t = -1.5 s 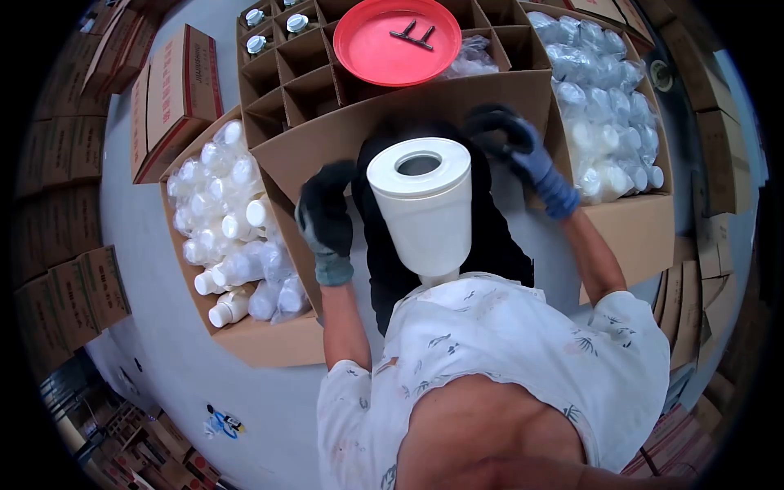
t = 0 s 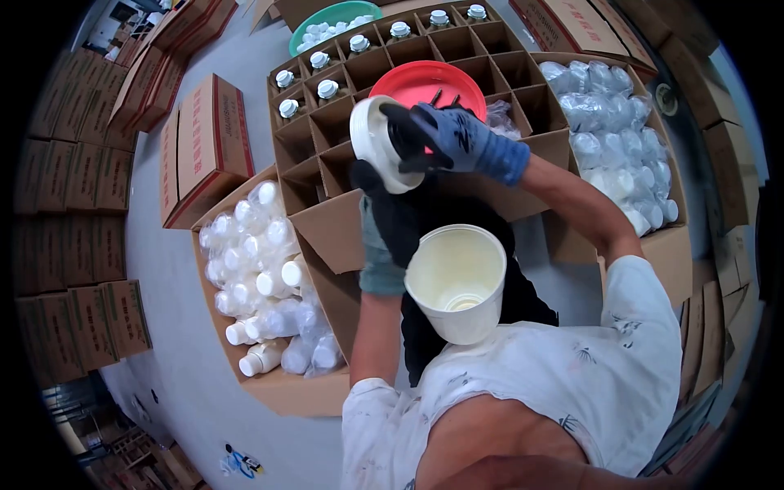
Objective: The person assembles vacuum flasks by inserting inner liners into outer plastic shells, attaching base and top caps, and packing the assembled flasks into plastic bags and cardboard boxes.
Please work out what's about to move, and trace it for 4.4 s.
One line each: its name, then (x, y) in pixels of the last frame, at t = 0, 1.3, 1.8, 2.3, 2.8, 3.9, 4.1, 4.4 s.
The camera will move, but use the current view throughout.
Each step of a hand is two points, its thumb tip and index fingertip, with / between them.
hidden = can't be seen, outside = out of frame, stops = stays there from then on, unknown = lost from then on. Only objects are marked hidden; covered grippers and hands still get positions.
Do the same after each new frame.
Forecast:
cream flask shell with handle: (457, 288) (457, 288) (457, 288) (423, 323) (391, 290) (385, 283) stops
cream flask base cap: (382, 145) (435, 100) stops
silver glass flask liner: (327, 92) (308, 81) (370, 179) hidden hidden (421, 260) (427, 260) (428, 257)
cream flask cup lid: hidden hidden hidden (498, 323) (487, 317) (471, 317) (477, 320) (487, 309)
left hand: (355, 168)/(403, 139) (335, 159)/(333, 141) (305, 184)/(318, 158) (383, 334)/(375, 313) (396, 316)/(379, 292) (389, 305)/(378, 284) stops
right hand: (414, 153)/(394, 120) (309, 85)/(299, 61) (458, 223)/(429, 181) (492, 339)/(496, 290) (488, 323)/(470, 261) (466, 332)/(457, 284) (482, 335)/(463, 300) (509, 312)/(474, 289)

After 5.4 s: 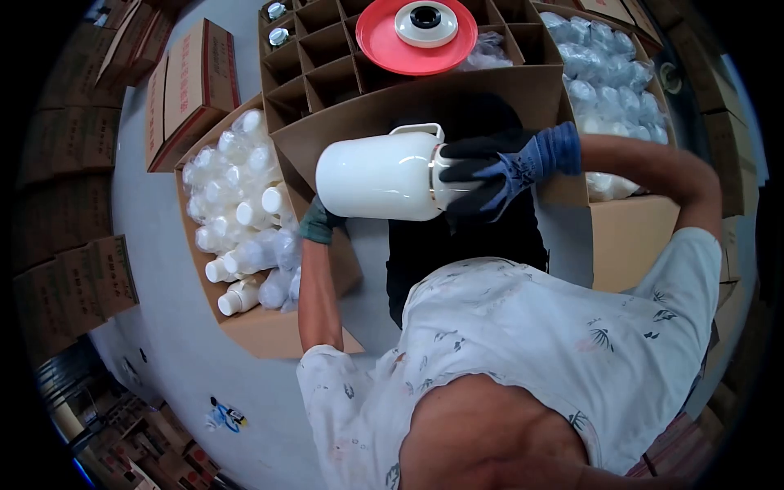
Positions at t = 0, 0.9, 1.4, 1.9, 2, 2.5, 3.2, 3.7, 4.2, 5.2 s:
cream flask shell with handle: (380, 176) (424, 117) (443, 162) (441, 141) (453, 178) (442, 181) (454, 193) (469, 220) (515, 235) (515, 225)
cream flask base cap: (426, 23) (426, 23) (426, 23) (426, 23) (426, 23) (382, 48) (439, 141) (457, 180) (550, 226) (545, 200)
cream flask cup lid: (461, 175) (519, 116) (541, 167) (473, 203) (465, 225) (461, 240) (468, 247) (457, 252) (448, 255) (432, 239)
left hand: (355, 206)/(354, 178) (379, 171)/(368, 144) (368, 161)/(387, 150) (444, 132)/(401, 120) (491, 152)/(446, 147) (338, 35)/(379, 20) (437, 161)/(450, 128) (464, 200)/(467, 160) (476, 203)/(468, 176) (475, 221)/(487, 203)
right hand: (480, 190)/(457, 211) (513, 115)/(508, 91) (522, 176)/(508, 139) (486, 82)/(482, 70) (457, 35)/(449, 13) (399, 54)/(371, 21) (467, 87)/(453, 73) (449, 164)/(426, 149) (549, 202)/(540, 186) (538, 184)/(520, 180)

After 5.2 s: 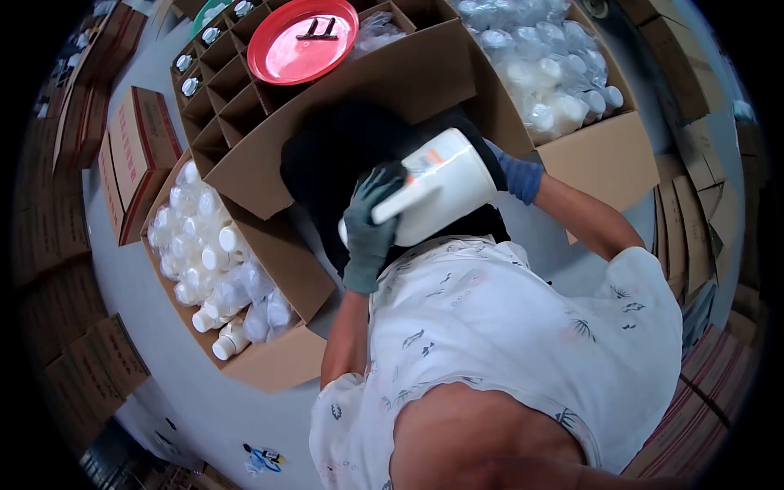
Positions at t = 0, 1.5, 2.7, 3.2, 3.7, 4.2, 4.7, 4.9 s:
cream flask shell with handle: (435, 190) (308, 192) (313, 184) (300, 184) (414, 190) (394, 193) (397, 210) (397, 210)
cream flask base cap: (475, 157) (283, 143) (318, 147) (338, 158) hidden hidden hidden hidden
cream flask cup lid: (349, 232) (300, 242) (286, 245) (324, 186) (383, 108) (360, 106) (365, 135) (365, 135)
two-pronged metal wrench: (317, 33) (309, 57) (332, 126) (331, 32) (316, 42) stops
clear plastic bag: hidden hidden hidden hidden hidden (581, 81) (560, 30) outside
left hand: (390, 200)/(396, 178) (261, 188)/(269, 175) (253, 202)/(254, 188) (247, 191)/(252, 172) (407, 129)/(400, 104) (385, 139)/(362, 101) (324, 86)/(321, 59) (397, 62)/outside
right hand: (448, 141)/(431, 144) (293, 40)/(301, 29) (315, 134)/(312, 136) (319, 41)/(318, 40) (530, 31)/(530, 25) (586, 64)/(597, 75) (540, 16)/outside outside

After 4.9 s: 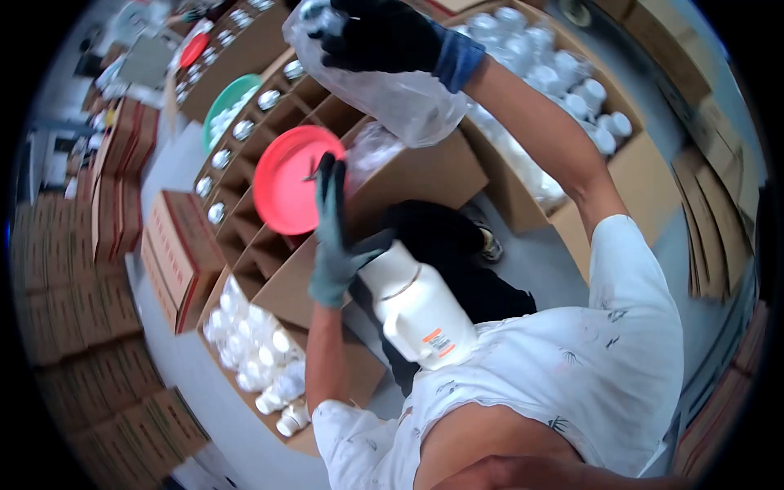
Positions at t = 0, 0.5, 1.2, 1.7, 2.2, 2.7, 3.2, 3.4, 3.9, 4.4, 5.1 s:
cream flask shell with handle: (426, 318) (426, 318) (430, 322) (435, 311) (404, 194) (564, 81) (576, 115) (576, 115) hidden hidden hidden
cream flask cup lid: (387, 268) (387, 268) (399, 262) (387, 262) (324, 156) (480, 114) (580, 105) (580, 105) hidden hidden hidden
clear plastic bag: (386, 88) (302, 150) (430, 298) (433, 305) (406, 192) (562, 81) (576, 113) (576, 113) hidden hidden hidden
grey flask shell with handle: hidden hidden hidden hidden (579, 106) (623, 119) (472, 127) (372, 191) (308, 291) (418, 313) (409, 319)
grey flask cup lid: hidden hidden hidden hidden (590, 94) (661, 119) (527, 180) (480, 222) (355, 186) (307, 194) (307, 194)
left hand: (387, 231)/(333, 169) (282, 177)/(283, 176) (408, 392)/(417, 375) (389, 324)/(388, 312) (391, 242)/(391, 226) (558, 107)/(566, 110) (458, 109)/(462, 103) (347, 192)/(345, 166) (244, 327)/(251, 294) (322, 321)/(321, 307) (294, 332)/(301, 313)
right hand: (356, 12)/(334, 13) (292, 212)/(260, 163) (467, 301)/(461, 286) (553, 257)/(545, 239) (561, 123)/(556, 127) (653, 144)/(649, 140) (569, 183)/(559, 165) (546, 213)/(501, 198) (362, 226)/(329, 190) (367, 306)/(343, 295) (383, 288)/(359, 269)

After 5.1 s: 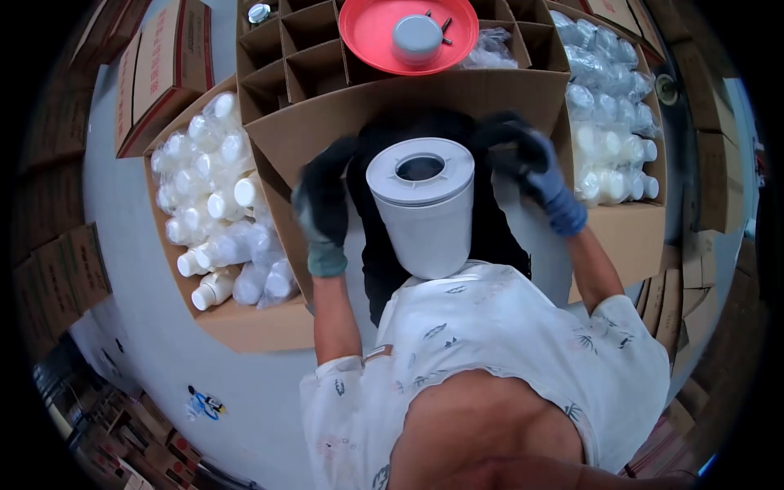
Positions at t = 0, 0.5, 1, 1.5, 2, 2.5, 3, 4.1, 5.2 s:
grey flask shell with handle: (426, 224) (434, 215) (434, 215) (434, 215) (434, 215) (434, 215) (427, 219) (359, 223) (433, 227)
grey flask base cap: (420, 169) (419, 132) (323, 60) outside (390, 4) stops
silver glass flask liner: outside outside outside outside outside outside (382, 173) (388, 169) (441, 216)
left hand: (336, 175)/(355, 155) (385, 145)/(367, 96) (322, 56)/(296, 40) (369, 45)/(360, 20) (387, 26)/(392, 21) (429, 28)/outside (361, 184)/(315, 115) (372, 244)/(358, 222) (441, 216)/(445, 178)
right hand: (491, 177)/(478, 142) (431, 100)/(412, 105) (363, 77)/(328, 28) outside outside outside (487, 176)/(478, 147) (388, 246)/(385, 147) (415, 59)/(395, 17)

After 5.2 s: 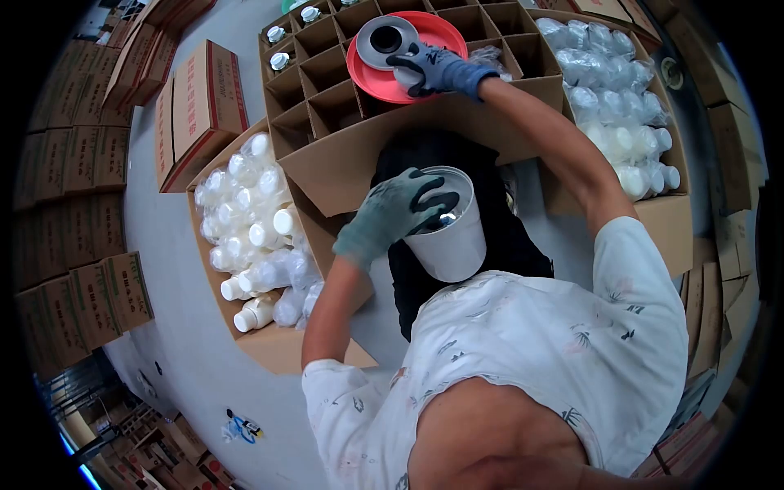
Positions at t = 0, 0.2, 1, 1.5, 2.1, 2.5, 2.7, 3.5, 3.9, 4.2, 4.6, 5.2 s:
two-pronged metal wrench: (432, 61) (432, 61) (432, 61) (432, 61) (432, 61) (432, 61) (432, 61) (432, 61) (432, 61) (432, 61) (432, 61) (403, 61)
grey flask shell with handle: (445, 235) (441, 236) (379, 173) (431, 220) (433, 225) (445, 236) (444, 242) (493, 252) (501, 220) (517, 200) (497, 193) (374, 217)
grey flask cup lid: (412, 76) (429, 67) (489, 167) (446, 269) (448, 269) (442, 272) (441, 272) (433, 276) (413, 217) (415, 208) hidden hidden
grey flask base cap: (386, 42) (386, 42) (386, 42) (387, 46) (431, 120) (435, 190) (442, 202) (532, 233) (543, 215) (556, 190) (486, 183) (392, 179)
silver glass flask liner: (440, 217) (447, 223) (428, 203) (415, 191) (429, 197) hidden hidden hidden hidden hidden hidden hidden
left hand: (443, 219)/(444, 186) (434, 261)/(445, 224) (314, 222)/(305, 193) (416, 194)/(422, 174) (424, 167)/(425, 110) (428, 218)/(436, 174) (432, 234)/(444, 185) (446, 224)/(450, 219) (482, 248)/(502, 234) (480, 214)/(496, 192) (428, 193)/(438, 168) (329, 216)/(339, 207)
right hand: (413, 88)/(389, 54) (435, 86)/(433, 39) (487, 153)/(471, 133) (390, 48)/(372, 33) (444, 132)/(424, 113) (439, 153)/(420, 145) (436, 162)/(427, 157) (538, 249)/(541, 228) (523, 178)/(505, 180) (543, 169)/(522, 151) (512, 141)/(493, 123) (398, 60)/(396, 57)

